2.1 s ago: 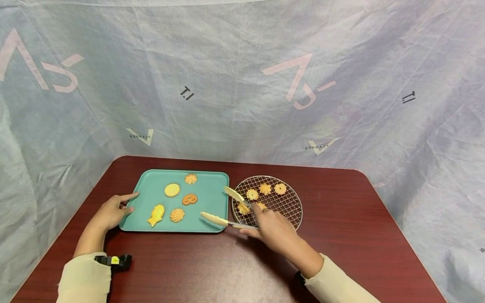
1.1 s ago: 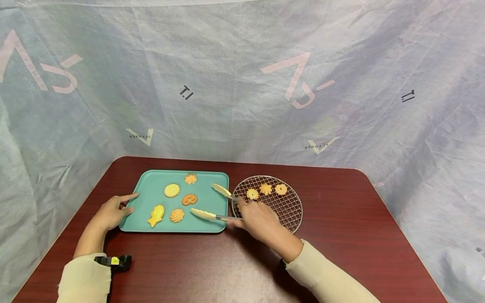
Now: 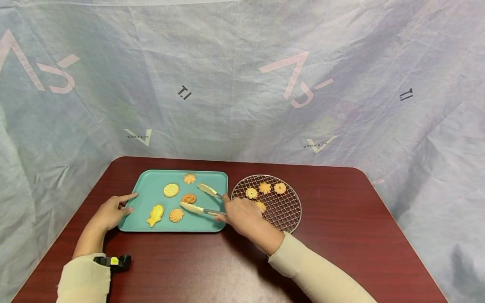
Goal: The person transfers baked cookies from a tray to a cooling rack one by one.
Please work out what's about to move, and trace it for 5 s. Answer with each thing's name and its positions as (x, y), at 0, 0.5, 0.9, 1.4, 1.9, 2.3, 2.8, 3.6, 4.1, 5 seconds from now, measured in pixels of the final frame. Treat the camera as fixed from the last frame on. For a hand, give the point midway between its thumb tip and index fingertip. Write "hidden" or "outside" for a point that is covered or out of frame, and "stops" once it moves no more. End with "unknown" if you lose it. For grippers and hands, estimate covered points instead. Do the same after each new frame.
metal tongs with cream tips: (213, 204) (208, 206) (208, 206) (210, 204) (215, 205) (220, 206) (226, 207) (239, 209) (248, 210) (265, 211)
pretzel-shaped cookie: (189, 199) (189, 199) (189, 199) (192, 198) (196, 198) (200, 198) (205, 198) (218, 199) (226, 198) (243, 199)
right hand: (219, 207) (216, 211) (216, 211) (219, 211) (223, 212) (229, 212) (235, 214) (249, 215) (256, 215) (273, 217)

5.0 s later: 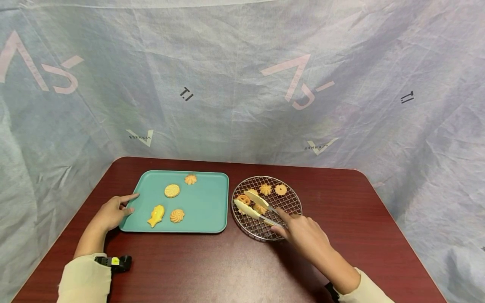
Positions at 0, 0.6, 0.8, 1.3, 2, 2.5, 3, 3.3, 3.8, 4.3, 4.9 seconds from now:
metal tongs with cream tips: (265, 212) (274, 213) (279, 213) (288, 213) (293, 215) (292, 216) (292, 216) (289, 214) (283, 210) (272, 209) (258, 208)
pretzel-shaped cookie: (243, 200) (253, 199) (257, 199) (268, 199) (273, 203) stops
right hand: (274, 219) (283, 219) (287, 219) (298, 220) (301, 222) (301, 223) (301, 222) (299, 220) (293, 216) (280, 213) (265, 213)

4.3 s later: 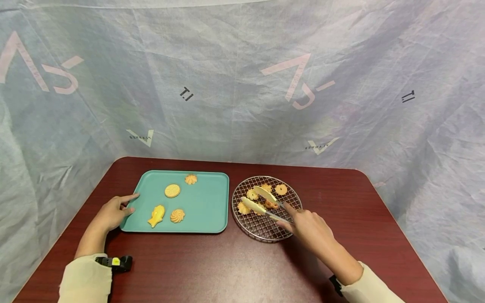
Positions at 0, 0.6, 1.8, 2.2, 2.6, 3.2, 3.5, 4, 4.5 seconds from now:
metal tongs with cream tips: (272, 209) (258, 208) (228, 215) (220, 217) (213, 220) (206, 220) (200, 220) (197, 222) (197, 222)
right hand: (280, 213) (266, 213) (237, 218) (228, 222) (222, 224) (214, 223) (209, 223) (205, 225) (205, 224)

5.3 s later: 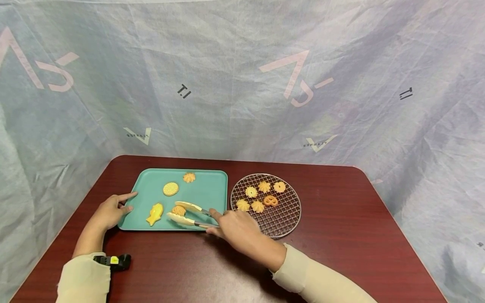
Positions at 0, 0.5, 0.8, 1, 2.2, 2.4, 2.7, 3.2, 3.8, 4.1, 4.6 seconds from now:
metal tongs with cream tips: (199, 218) (208, 216) (214, 214) (220, 214) (255, 212) (262, 211) (270, 212) (283, 212) (301, 211) (307, 211) (306, 212)
round swirl cookie: (179, 210) (186, 208) (193, 206) (199, 205) (234, 200) (242, 199) (249, 199) (263, 197) (282, 197) (288, 198) (288, 200)
right hand: (208, 220) (216, 220) (223, 219) (227, 219) (265, 218) (272, 217) (279, 218) (293, 218) (311, 219) (317, 220) (316, 221)

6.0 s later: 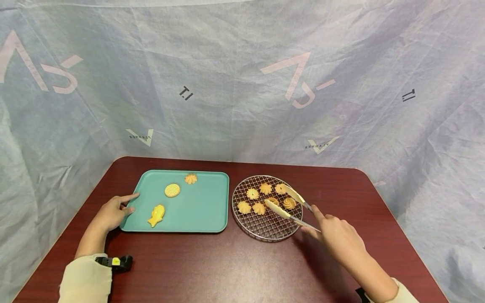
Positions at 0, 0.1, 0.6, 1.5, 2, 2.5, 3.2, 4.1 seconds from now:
metal tongs with cream tips: (298, 210) (293, 210) (271, 206) (231, 202) (215, 194) (208, 187) (203, 187) (207, 189)
right hand: (308, 218) (304, 217) (281, 211) (238, 205) (222, 197) (215, 196) (210, 193) (215, 197)

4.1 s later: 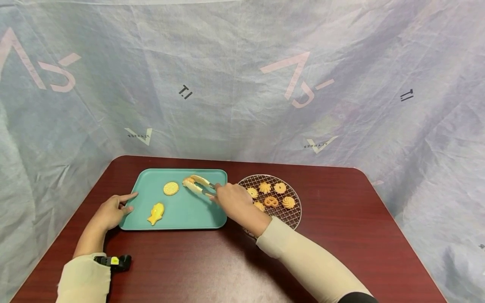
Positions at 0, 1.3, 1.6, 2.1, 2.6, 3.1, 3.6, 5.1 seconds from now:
metal tongs with cream tips: (206, 189) (229, 199) (240, 203) (258, 212) (277, 229) (292, 237) (294, 240) (270, 229)
ridged leaf-shaped cookie: (189, 182) (206, 189) (215, 192) (231, 197) (247, 210) (261, 222) (263, 223) (266, 224)
right hand: (214, 196) (237, 206) (248, 209) (268, 218) (287, 236) (302, 247) (305, 248) (280, 232)

